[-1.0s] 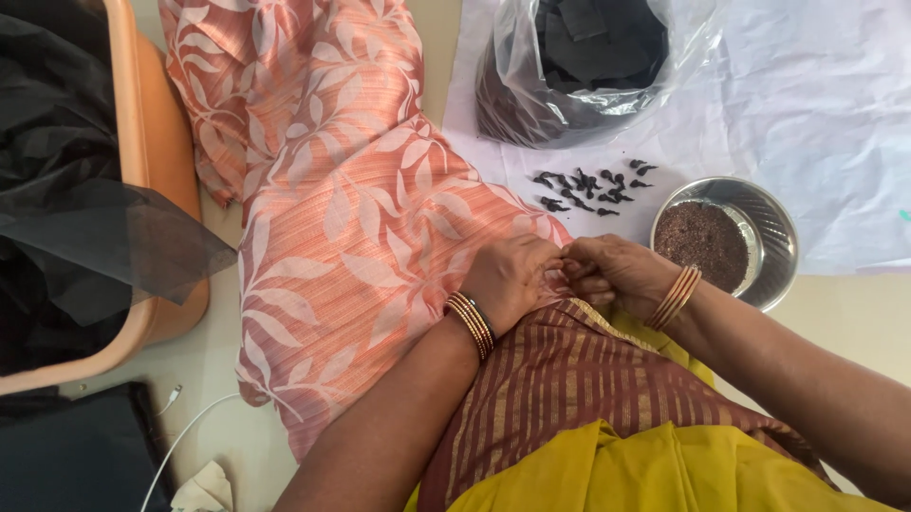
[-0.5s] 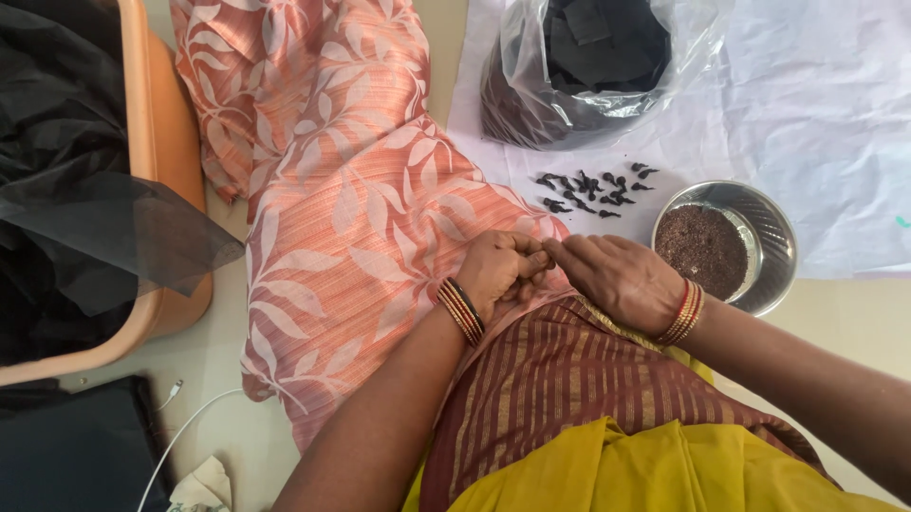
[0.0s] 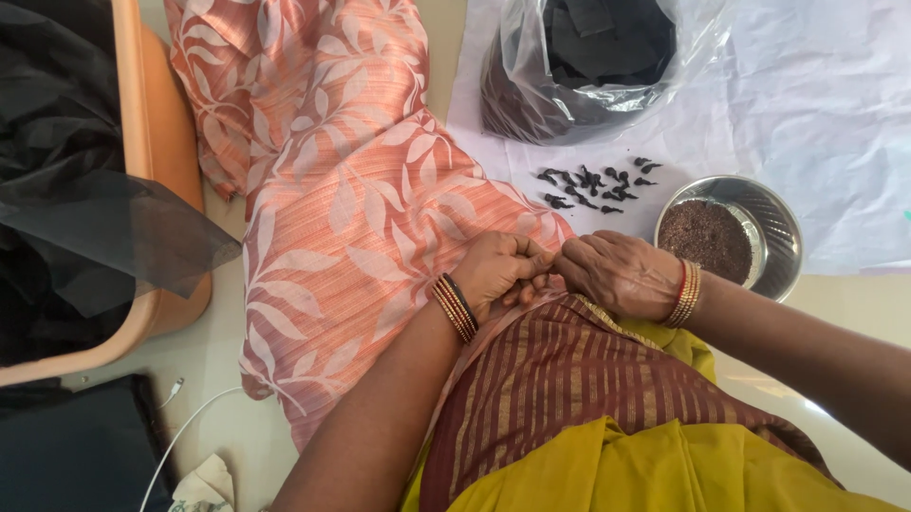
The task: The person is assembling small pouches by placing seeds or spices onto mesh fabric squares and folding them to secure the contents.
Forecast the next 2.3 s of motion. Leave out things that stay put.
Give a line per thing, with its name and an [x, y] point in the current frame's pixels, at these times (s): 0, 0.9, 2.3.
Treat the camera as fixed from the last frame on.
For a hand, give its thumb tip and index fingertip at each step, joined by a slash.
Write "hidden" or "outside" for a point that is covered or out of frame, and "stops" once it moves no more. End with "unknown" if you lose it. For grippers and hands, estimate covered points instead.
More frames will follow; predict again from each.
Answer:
small black mesh pouch: [552, 266] [565, 263] [655, 178]
left hand: [549, 256]/[548, 268] [552, 275]/[549, 263] [540, 251]/[530, 205]
right hand: [577, 283]/[562, 261] [566, 248]/[570, 268] [673, 173]/[670, 171]

